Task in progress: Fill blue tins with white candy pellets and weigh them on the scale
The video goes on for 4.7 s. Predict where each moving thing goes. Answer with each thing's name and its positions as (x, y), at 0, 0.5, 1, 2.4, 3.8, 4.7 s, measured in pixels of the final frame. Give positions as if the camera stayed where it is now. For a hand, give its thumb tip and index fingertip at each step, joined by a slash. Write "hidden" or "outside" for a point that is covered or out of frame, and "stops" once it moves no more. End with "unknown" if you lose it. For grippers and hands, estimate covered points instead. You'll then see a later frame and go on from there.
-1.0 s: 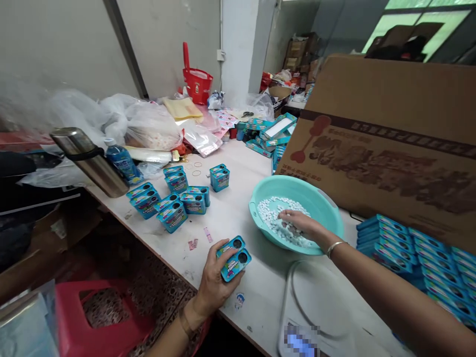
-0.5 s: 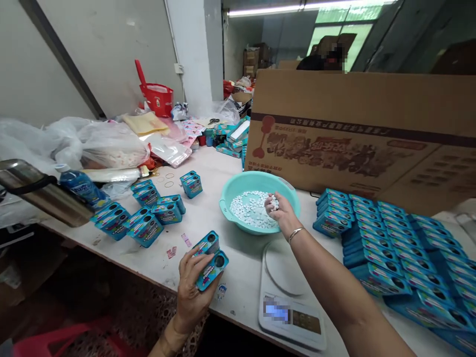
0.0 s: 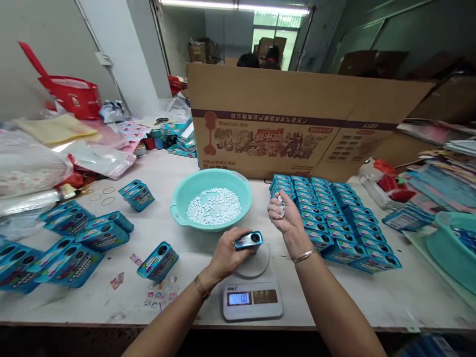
handful of white candy pellets: (280, 203) (287, 221) (288, 220) (298, 223) (314, 241) (324, 246)
left hand: (255, 250)/(254, 234) (247, 253)/(238, 222) (254, 249)/(245, 219) (261, 251)/(254, 228) (246, 238)/(250, 239) (240, 230)/(242, 231)
right hand: (277, 191)/(279, 198) (289, 206)/(289, 213) (291, 204)/(289, 211) (297, 211)/(300, 220) (314, 232)/(316, 241) (323, 237)/(326, 245)

